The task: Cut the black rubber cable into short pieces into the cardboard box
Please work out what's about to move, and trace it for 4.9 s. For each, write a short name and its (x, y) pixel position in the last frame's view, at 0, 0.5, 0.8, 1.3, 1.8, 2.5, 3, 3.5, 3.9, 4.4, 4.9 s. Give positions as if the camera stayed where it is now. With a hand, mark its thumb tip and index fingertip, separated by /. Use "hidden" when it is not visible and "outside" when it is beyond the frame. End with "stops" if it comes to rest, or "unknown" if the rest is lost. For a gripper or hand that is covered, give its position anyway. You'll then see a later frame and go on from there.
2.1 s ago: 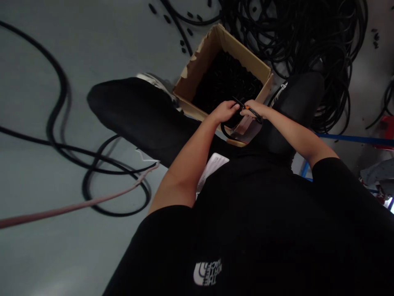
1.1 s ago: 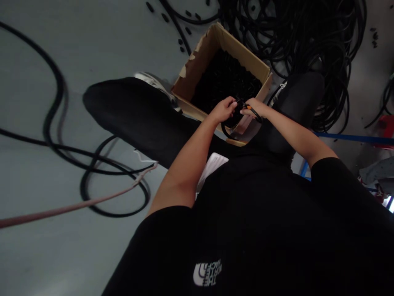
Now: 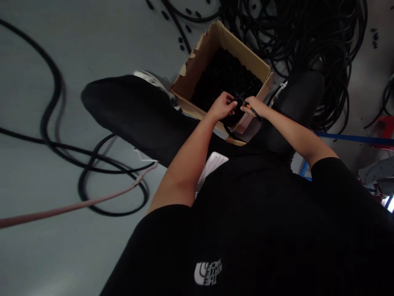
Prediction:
left hand: (242, 101)/(237, 100) (241, 98)/(236, 104) (239, 95)/(234, 99) (240, 110)/(237, 113) (243, 102)/(234, 102) (235, 97)/(233, 102) (241, 107)/(236, 111) (246, 101)/(236, 102) (242, 103)/(236, 107) (243, 102)/(235, 106) (239, 100)/(236, 104)

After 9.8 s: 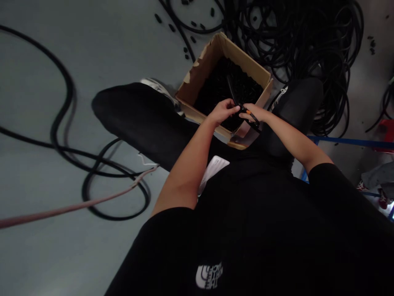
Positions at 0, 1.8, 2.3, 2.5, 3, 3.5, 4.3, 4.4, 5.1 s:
long black rubber cable: (236, 102) (224, 128) (225, 128) (224, 128) (224, 130) (227, 125) (228, 129) (228, 129) (229, 121)
left hand: (245, 106)/(235, 106) (237, 112)/(236, 111) (244, 105)/(237, 107) (242, 103)/(236, 108) (243, 105)/(235, 114) (241, 100)/(234, 106) (249, 110)/(235, 111) (248, 109)/(235, 111) (244, 104)/(234, 107)

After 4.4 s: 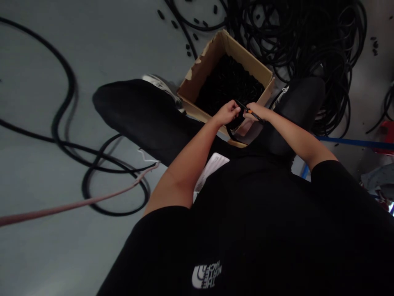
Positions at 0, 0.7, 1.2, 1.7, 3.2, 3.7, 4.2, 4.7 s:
black scissors with orange trim: (247, 109) (246, 107) (242, 114) (247, 111) (264, 103) (242, 112) (248, 101) (250, 102)
long black rubber cable: (229, 127) (230, 119) (233, 116) (232, 110) (219, 81) (194, 92) (209, 104) (210, 111)
left hand: (249, 107)/(237, 109) (245, 102)/(236, 105) (244, 90)/(234, 102) (240, 83)/(232, 97) (182, 8)/(195, 39) (193, 33)/(199, 58) (228, 76)/(226, 84) (232, 85)/(231, 95)
right hand: (245, 116)/(245, 117) (245, 114)/(243, 111) (240, 118)/(235, 107) (244, 116)/(249, 110) (266, 111)/(263, 105) (240, 120)/(243, 115) (240, 109)/(243, 106) (238, 106)/(244, 105)

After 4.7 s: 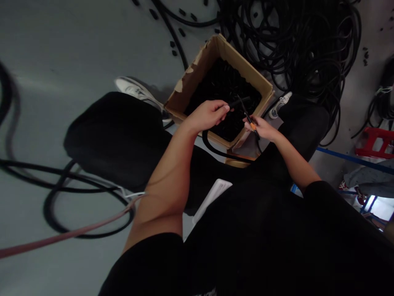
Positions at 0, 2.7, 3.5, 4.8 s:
long black rubber cable: (208, 134) (209, 138) (223, 130) (212, 138)
left hand: (233, 107)/(231, 115) (244, 115)/(237, 124) (236, 114)/(235, 116) (239, 117)/(239, 118)
right hand: (237, 124)/(243, 122) (227, 123)/(245, 126) (239, 130)/(244, 127) unknown

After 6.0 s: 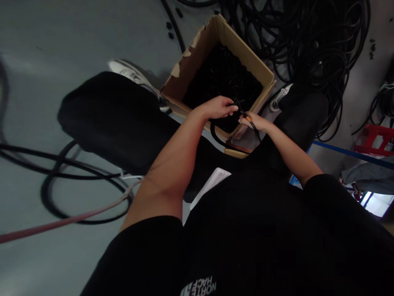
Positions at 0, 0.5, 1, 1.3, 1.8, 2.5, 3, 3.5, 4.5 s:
black scissors with orange trim: (246, 115) (245, 114) (245, 114) (246, 114) (247, 116) (248, 113) (252, 108) stops
long black rubber cable: (214, 127) (214, 128) (213, 129) (212, 128) (214, 127) (222, 85) (220, 106) (223, 118) (211, 126)
left hand: (240, 109)/(233, 114) (240, 107)/(236, 112) (240, 107)/(239, 111) (239, 107)/(238, 113) (239, 108)/(234, 110) (214, 69)/(221, 74) (231, 83)/(233, 85) (238, 105)/(238, 106) (238, 105)/(239, 107)
right hand: (236, 123)/(243, 121) (230, 121)/(243, 119) (228, 119)/(243, 117) (230, 118)/(246, 120) (237, 123)/(247, 124) (231, 121)/(244, 120) (233, 114)/(246, 112) (234, 115)/(249, 115) (233, 108)/(244, 111)

